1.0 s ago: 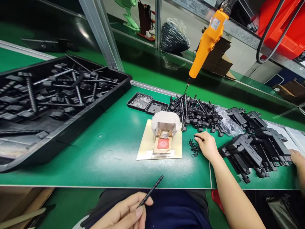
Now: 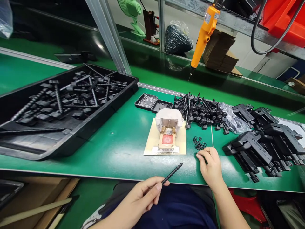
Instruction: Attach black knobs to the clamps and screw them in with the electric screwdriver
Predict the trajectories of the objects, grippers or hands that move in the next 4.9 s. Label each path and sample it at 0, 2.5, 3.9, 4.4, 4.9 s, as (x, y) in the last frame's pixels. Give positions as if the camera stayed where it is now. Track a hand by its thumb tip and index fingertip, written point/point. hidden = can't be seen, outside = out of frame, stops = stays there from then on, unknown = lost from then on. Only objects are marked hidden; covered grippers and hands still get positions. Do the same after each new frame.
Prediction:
black threaded knob screw: (168, 177) (191, 200) (174, 223) outside outside
left hand: (165, 181)/(170, 186) (171, 201)/(171, 185) (162, 201)/(175, 188) (165, 207)/(178, 195) (164, 212)/(179, 196)
right hand: (200, 153)/(197, 154) (169, 206)/(171, 197) (171, 194)/(167, 196) (163, 213)/(173, 204) (172, 212)/(171, 203)

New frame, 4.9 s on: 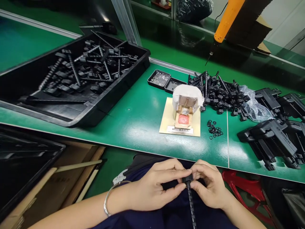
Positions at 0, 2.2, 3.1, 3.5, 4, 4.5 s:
black threaded knob screw: (55, 101) (179, 174) (182, 182) (188, 178) (202, 174) (192, 187)
small black rubber ring: hidden (216, 130) (197, 176) (211, 169) hidden hidden
left hand: (181, 182)/(198, 172) (185, 179)/(184, 188) (188, 186)/(176, 204) (184, 187)/(186, 186) (184, 173)/(185, 169) (181, 169)/(182, 161)
right hand: (188, 183)/(187, 175) (218, 130)/(214, 130) (183, 199)/(185, 178) (199, 174)/(200, 172) (181, 178)/(179, 175) (192, 172)/(182, 167)

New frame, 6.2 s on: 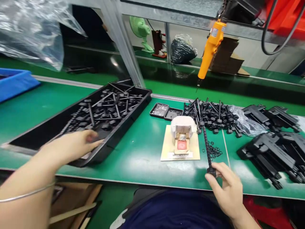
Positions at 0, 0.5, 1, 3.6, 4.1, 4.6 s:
black threaded knob screw: (208, 153) (222, 113) hidden hidden hidden hidden
black threaded knob screw: hidden hidden (167, 174) (184, 196) (187, 205) (194, 212)
small black rubber ring: hidden hidden (217, 149) (210, 184) (215, 194) hidden
right hand: (209, 173)/(209, 167) (220, 115)/(223, 113) (219, 151)/(215, 149) (210, 191)/(210, 181) (205, 204)/(204, 192) (190, 223)/(189, 205)

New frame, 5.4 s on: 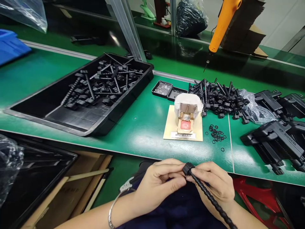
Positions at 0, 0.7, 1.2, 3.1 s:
black threaded knob screw: (207, 194) (187, 200) (188, 193) hidden
left hand: (186, 180)/(189, 172) (181, 181)/(187, 180) (183, 187)/(187, 178) (183, 175)/(185, 179)
right hand: (192, 176)/(189, 173) (179, 186)/(185, 175) (191, 180)/(181, 176) (215, 156)/(214, 159)

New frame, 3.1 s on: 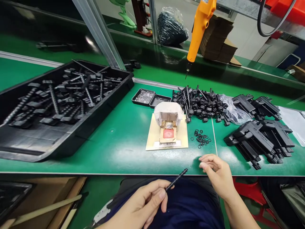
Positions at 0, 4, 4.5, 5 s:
black threaded knob screw: (169, 186) (209, 119) (208, 103) (202, 102)
left hand: (167, 188)/(171, 192) (84, 110)/(89, 107) unknown
right hand: (200, 162)/(199, 165) (208, 125)/(209, 126) (201, 101)/(208, 103) (213, 139)/(210, 141)

